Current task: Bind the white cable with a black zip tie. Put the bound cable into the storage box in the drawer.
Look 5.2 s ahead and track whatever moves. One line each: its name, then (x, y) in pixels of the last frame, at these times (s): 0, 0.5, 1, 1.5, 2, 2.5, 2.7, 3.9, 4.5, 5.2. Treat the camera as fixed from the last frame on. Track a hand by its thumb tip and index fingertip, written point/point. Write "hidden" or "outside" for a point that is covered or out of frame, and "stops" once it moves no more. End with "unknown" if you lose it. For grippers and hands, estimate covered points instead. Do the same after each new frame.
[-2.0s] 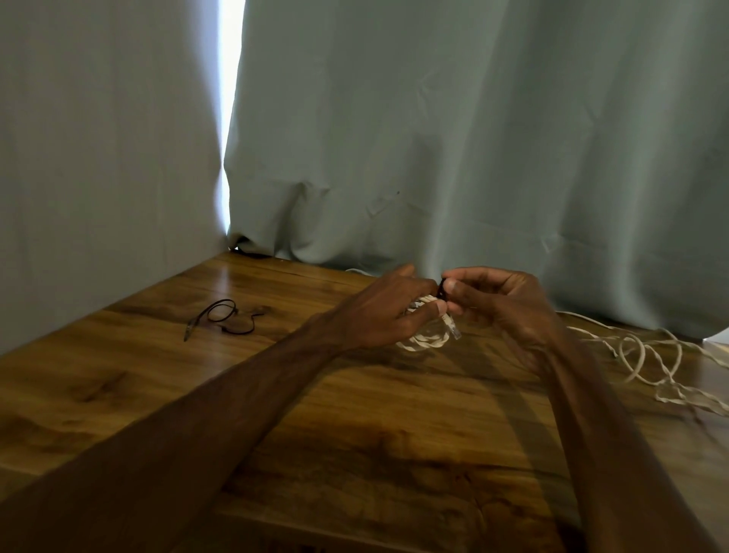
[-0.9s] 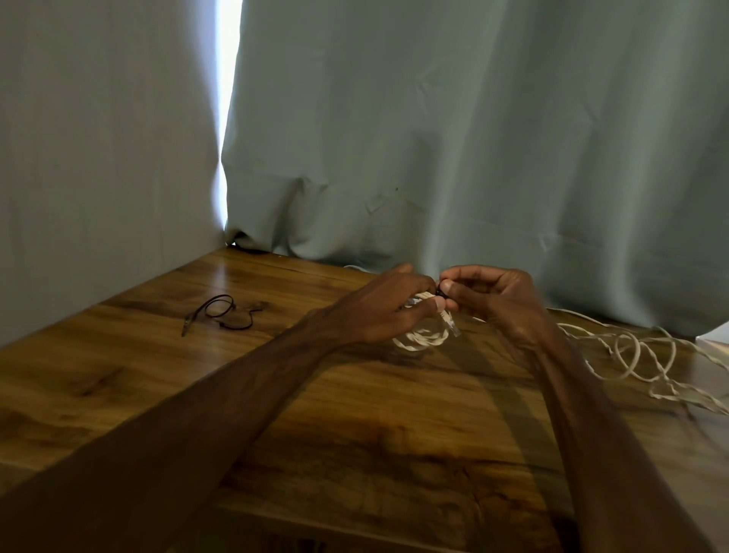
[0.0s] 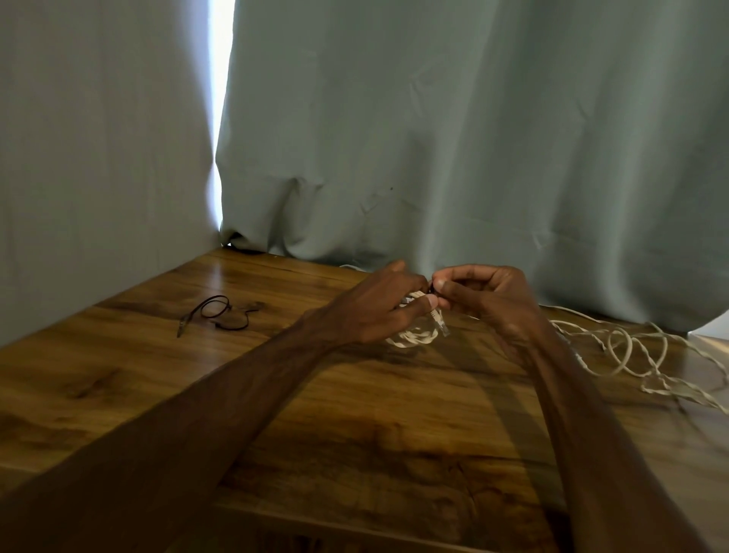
coiled white cable: (419, 320) (421, 323) (420, 326) (411, 312) (415, 315) (479, 346) (613, 370) outside outside hidden
black zip tie: (432, 288) (432, 292) (429, 295) (422, 279) (420, 286) (492, 318) (617, 332) outside outside hidden
left hand: (435, 299)/(426, 309) (438, 302)/(431, 307) (438, 306)/(434, 308) (417, 276)/(413, 300) (408, 275)/(409, 302) (427, 281)/(434, 317) (527, 294)/(535, 337) outside outside (557, 402)/(551, 397)
right hand: (441, 288)/(437, 279) (439, 285)/(435, 283) (439, 296)/(436, 285) (427, 299)/(421, 279) (430, 306)/(429, 287) (495, 339)/(497, 324) (621, 356)/(620, 333) outside outside (726, 451)/(707, 420)

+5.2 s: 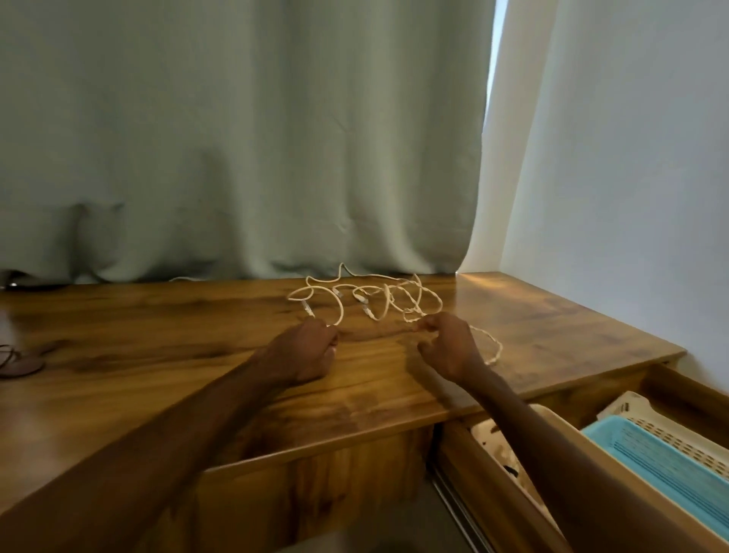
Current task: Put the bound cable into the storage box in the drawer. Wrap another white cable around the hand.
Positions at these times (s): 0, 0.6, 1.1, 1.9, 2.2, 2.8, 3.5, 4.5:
twisted white cable: (416, 315) (416, 315) (415, 306) (408, 262) (371, 198) (301, 228) (244, 345) (329, 340)
smooth white cable: (359, 291) (359, 291) (359, 291) (359, 291) (359, 291) (359, 291) (359, 291) (383, 295)
left hand: (334, 348)/(334, 346) (309, 319)/(315, 316) (316, 330)/(324, 302) (317, 334)/(327, 324) (319, 328)/(325, 318) (132, 292)/(177, 284) (127, 228)/(164, 253) (207, 294)/(234, 310)
right hand: (423, 346)/(416, 331) (394, 321)/(405, 313) (402, 317)/(428, 271) (404, 217)/(403, 226) (389, 119)/(381, 132) (340, 157)/(327, 162) (217, 340)/(237, 331) (371, 317)/(380, 330)

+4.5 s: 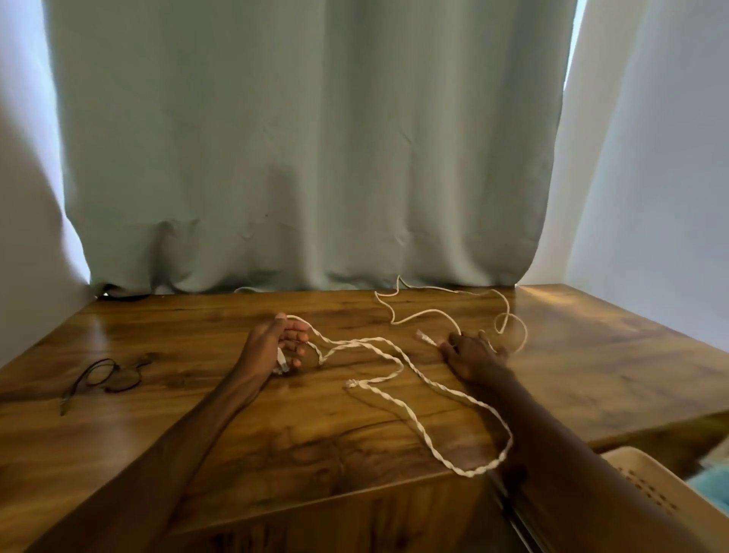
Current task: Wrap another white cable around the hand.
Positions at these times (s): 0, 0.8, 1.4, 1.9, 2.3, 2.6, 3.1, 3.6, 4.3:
twisted white cable: (399, 365) (431, 377) (370, 371) (339, 379) (336, 381) (334, 376) (333, 371) (334, 365) (338, 362)
smooth white cable: (450, 316) (488, 306) (482, 317) stops
left hand: (282, 315)/(307, 331) (320, 318)/(340, 329) (297, 299)/(312, 306) (294, 306)/(306, 289) (299, 312)/(306, 289) (296, 314)/(302, 289) (288, 309)/(285, 287) (284, 300)/(281, 280) (301, 284)/(309, 313)
right hand: (440, 340)/(448, 353) (463, 334)/(464, 328) (325, 289)/(322, 301) (295, 330)/(298, 339) (297, 328)/(297, 337) (296, 328)/(298, 337) (296, 328)/(293, 333) (304, 320)/(300, 325) (312, 298)/(303, 307)

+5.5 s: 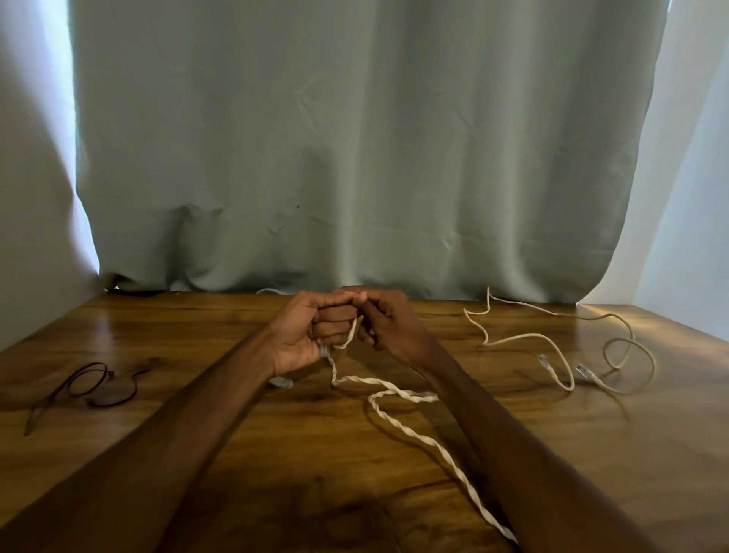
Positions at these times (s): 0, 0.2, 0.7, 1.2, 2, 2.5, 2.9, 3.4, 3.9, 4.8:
twisted white cable: (382, 388) (381, 389) (367, 397) (365, 397) (370, 403) (362, 420) (345, 397) (348, 403) (345, 372) (384, 285)
left hand: (352, 298)/(368, 302) (355, 304)/(384, 297) (354, 297)/(367, 277) (350, 299)/(358, 283) (346, 298)/(347, 282) (338, 296)/(327, 279) (322, 298)/(310, 275) (341, 300)/(352, 298) (366, 292)/(374, 329) (311, 280)/(333, 299)
right hand: (355, 291)/(335, 297) (360, 311)/(342, 318) (343, 345)/(341, 355) (333, 338)/(330, 353) (330, 342)/(328, 361) (325, 347)/(324, 370) (333, 343)/(343, 363) (365, 310)/(354, 332) (378, 293)/(370, 289) (299, 384)/(313, 386)

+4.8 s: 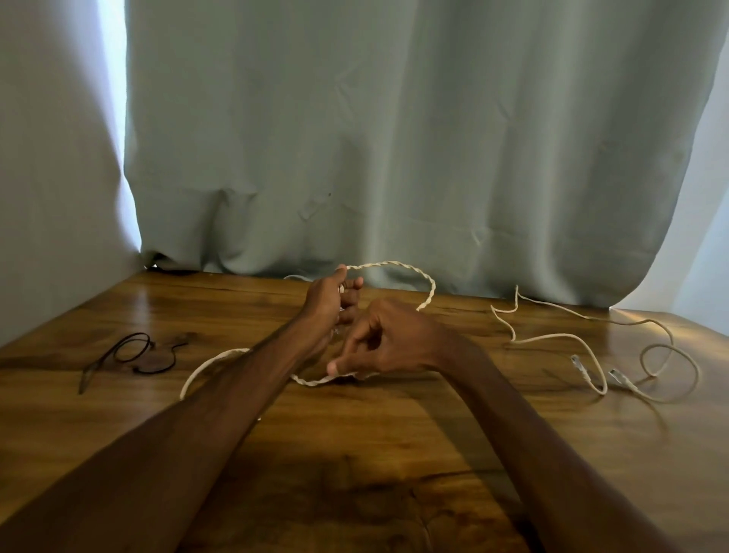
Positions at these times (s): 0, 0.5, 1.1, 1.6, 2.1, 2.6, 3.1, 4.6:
twisted white cable: (416, 274) (421, 270) (415, 344) (418, 307) (427, 289) (442, 290) (481, 336) (501, 341)
left hand: (342, 267)/(363, 286) (340, 263)/(361, 282) (344, 265)/(366, 287) (336, 265)/(358, 288) (341, 268)/(361, 291) (349, 264)/(373, 297) (360, 272)/(374, 297) (409, 290)/(419, 300)
right hand: (330, 365)/(343, 368) (411, 354)/(399, 352) (376, 294)/(370, 290) (332, 409)/(330, 396) (398, 356)/(372, 359) (399, 347)/(390, 347) (417, 301)/(420, 279) (395, 312)/(390, 308)

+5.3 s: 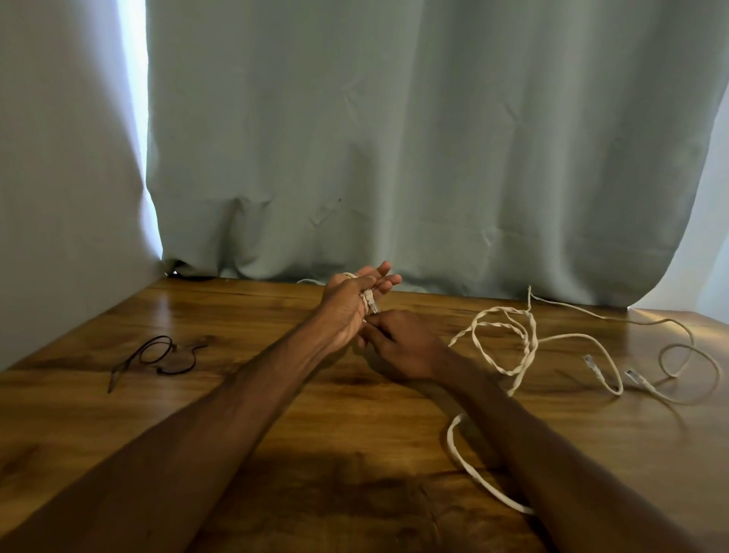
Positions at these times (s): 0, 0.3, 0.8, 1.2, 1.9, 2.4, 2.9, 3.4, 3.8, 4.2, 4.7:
twisted white cable: (478, 325) (482, 331) (489, 336) (491, 320) (440, 330) (407, 318) (390, 387) (364, 395) (355, 348) (355, 324) (370, 341)
left hand: (378, 281)/(376, 271) (354, 283)/(345, 264) (382, 289)/(395, 308) (410, 287)/(420, 320) (381, 279)/(390, 276) (357, 287)/(353, 276) (404, 281)/(417, 310) (388, 257)/(414, 263) (360, 261)/(368, 267) (350, 267)/(350, 277) (352, 275)/(359, 275)
right hand: (363, 324)/(361, 346) (373, 328)/(367, 342) (399, 291)/(391, 295) (406, 290)/(393, 292) (369, 335)/(373, 351) (389, 313)/(390, 325) (412, 283)/(402, 284) (386, 329)/(383, 332) (366, 320)/(371, 334) (360, 326)/(369, 342) (359, 321)/(359, 296)

